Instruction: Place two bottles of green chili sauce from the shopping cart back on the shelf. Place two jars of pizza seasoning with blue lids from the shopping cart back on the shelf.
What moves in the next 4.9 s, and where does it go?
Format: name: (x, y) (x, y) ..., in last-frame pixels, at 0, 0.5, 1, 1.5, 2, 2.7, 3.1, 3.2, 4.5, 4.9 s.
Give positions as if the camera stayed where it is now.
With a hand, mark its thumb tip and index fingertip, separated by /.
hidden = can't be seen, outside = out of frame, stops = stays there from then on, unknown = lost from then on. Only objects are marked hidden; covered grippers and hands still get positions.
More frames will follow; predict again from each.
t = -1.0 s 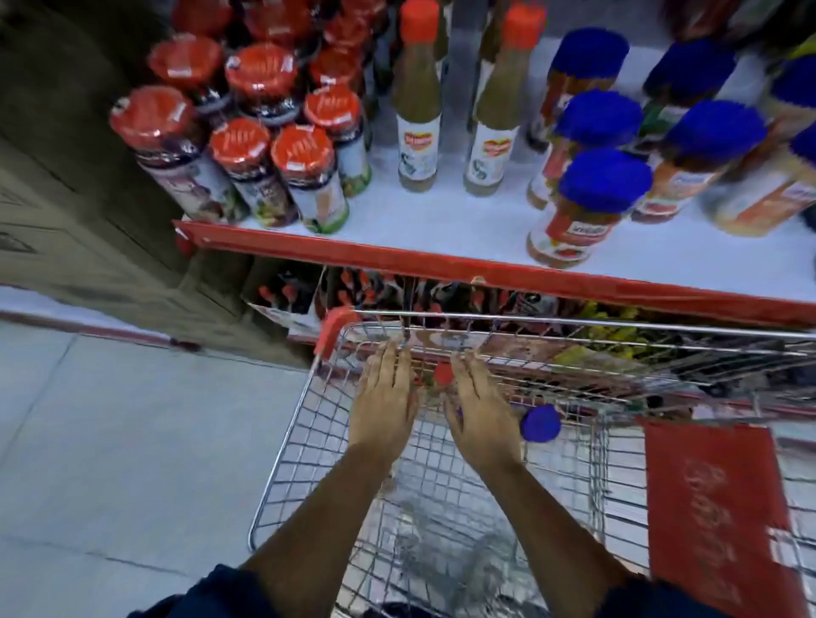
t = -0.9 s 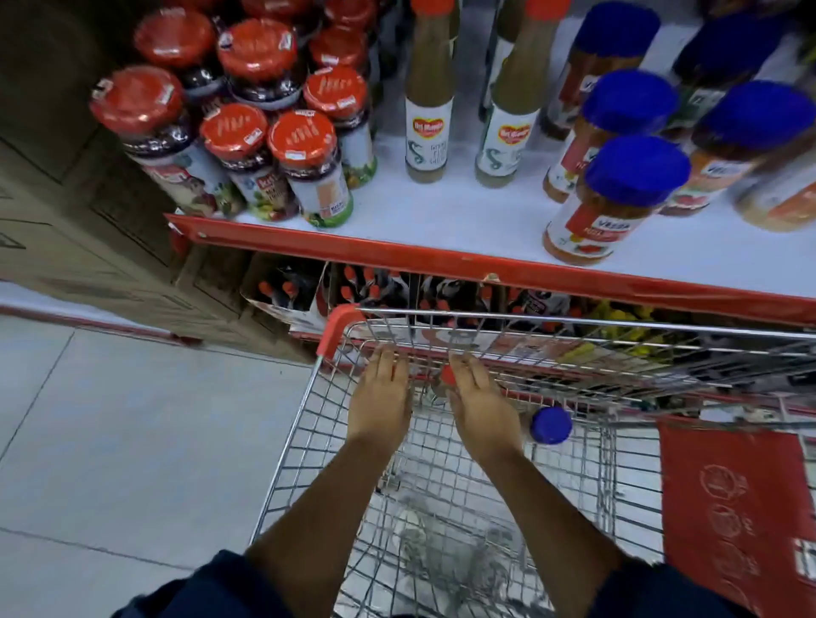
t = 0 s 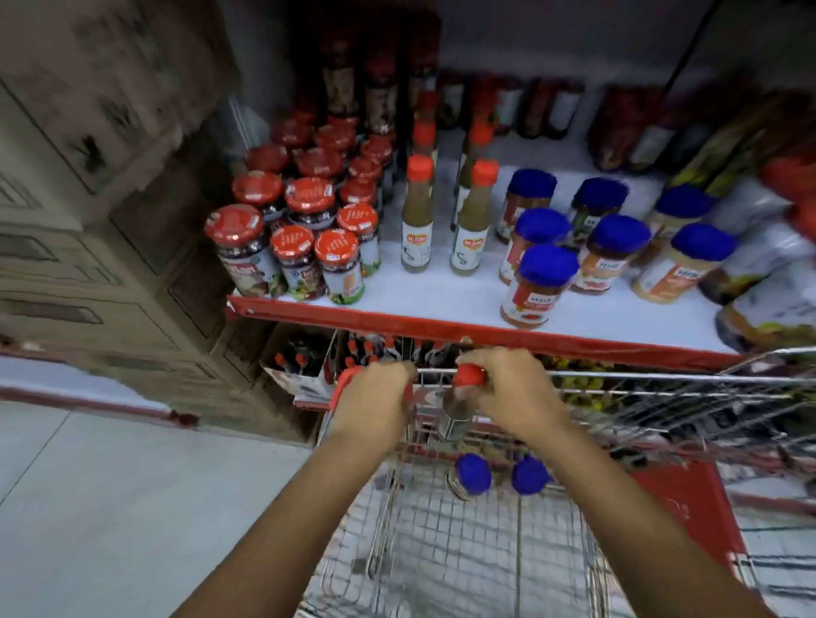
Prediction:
green chili sauce bottle with red cap: (407, 410) (407, 274) (412, 267) (416, 272) (410, 260) stops
green chili sauce bottle with red cap: (460, 404) (489, 272) (477, 264) stops
blue-lidded jar with dark contents: (469, 477) (469, 477) (469, 477) (469, 477) (469, 477) (469, 477) (483, 483) (488, 482) (668, 297) (660, 298)
blue-lidded jar with orange label: (528, 477) (528, 477) (528, 477) (528, 477) (528, 477) (528, 477) (528, 481) (539, 480) (721, 302) (700, 310)
left hand: (403, 396)/(412, 382) (419, 231)/(426, 200) (423, 229)/(426, 205) (428, 220)/(431, 189) (469, 338)/(459, 281) (492, 491)/(487, 448) (481, 486)/(487, 460) (488, 487)/(492, 459) (662, 290)/(664, 270) (656, 295)/(657, 268)
right hand: (460, 390)/(453, 371) (493, 228)/(505, 214) (490, 222)/(489, 218) (484, 225)/(475, 204) (502, 337)/(519, 282) (523, 500)/(516, 458) (534, 497)/(517, 464) (542, 493)/(528, 461) (723, 295)/(727, 273) (716, 296)/(712, 283)

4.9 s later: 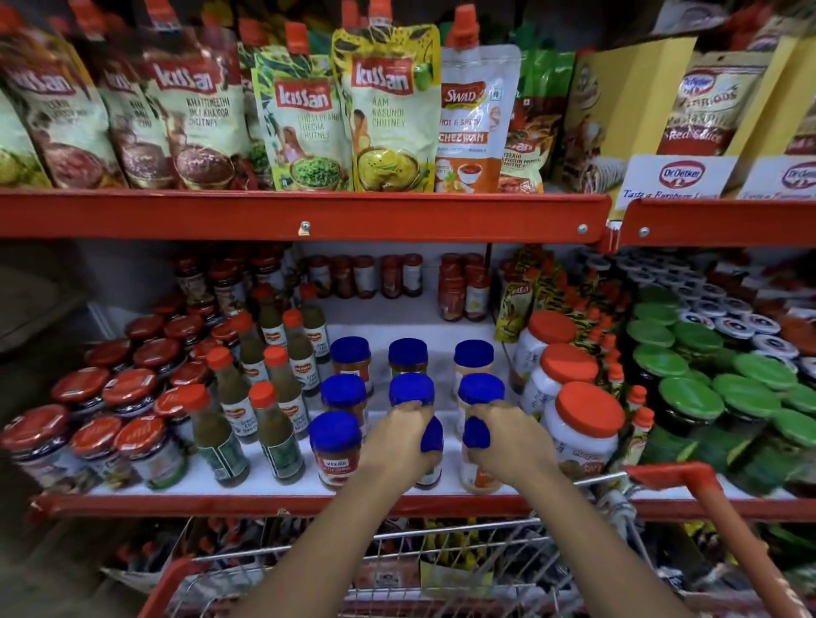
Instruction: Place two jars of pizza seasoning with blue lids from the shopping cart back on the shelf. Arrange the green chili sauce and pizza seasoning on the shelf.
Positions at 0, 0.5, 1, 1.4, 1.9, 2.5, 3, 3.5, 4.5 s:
blue-lidded jar with dark contents: (428, 452) (385, 445) (385, 445) (385, 445) (385, 445) (385, 445) (385, 445) (385, 445) (405, 456)
left hand: (427, 449)/(430, 421) (339, 417)/(340, 366) (177, 409)/(218, 390) (193, 392)/(210, 382) (200, 407)/(219, 382) (203, 399)/(203, 377) (204, 402)/(204, 388) (293, 459)/(293, 414) (352, 419)/(410, 414)
right hand: (481, 443)/(475, 430) (366, 413)/(374, 357) (233, 402)/(268, 390) (255, 400)/(249, 395) (239, 402)/(251, 398) (252, 405)/(236, 396) (252, 403)/(230, 396) (329, 456)/(348, 405) (435, 427)/(413, 424)

